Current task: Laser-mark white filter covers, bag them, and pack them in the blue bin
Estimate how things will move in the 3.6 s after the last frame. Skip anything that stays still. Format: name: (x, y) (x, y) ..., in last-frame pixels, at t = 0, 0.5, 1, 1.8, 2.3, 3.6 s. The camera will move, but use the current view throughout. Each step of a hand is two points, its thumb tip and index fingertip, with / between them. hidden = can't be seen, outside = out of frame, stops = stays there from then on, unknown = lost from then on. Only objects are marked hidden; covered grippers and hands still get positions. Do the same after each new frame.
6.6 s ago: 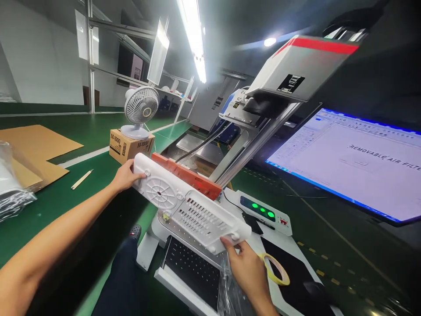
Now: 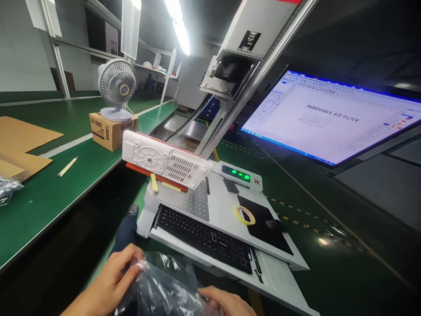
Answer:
clear plastic bag: (164, 290) (160, 283) (145, 270) (145, 268) (124, 301) outside
left hand: (140, 262)/(140, 268) (112, 222)/(105, 225) (100, 206)/(92, 206) (81, 229)/(74, 226) (49, 288)/(60, 275) (144, 292)/(152, 290)

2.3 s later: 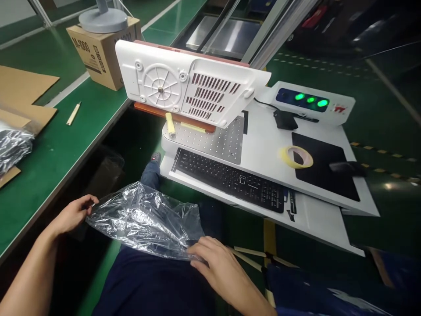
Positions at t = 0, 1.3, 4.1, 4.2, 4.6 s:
clear plastic bag: (148, 223) (188, 248) (179, 203) (181, 199) (210, 171)
left hand: (90, 212)/(98, 204) (164, 219)/(171, 218) (143, 191)/(148, 186) (141, 184)/(146, 177) (128, 84)/(115, 79)
right hand: (193, 258)/(187, 257) (230, 233)/(219, 237) unknown

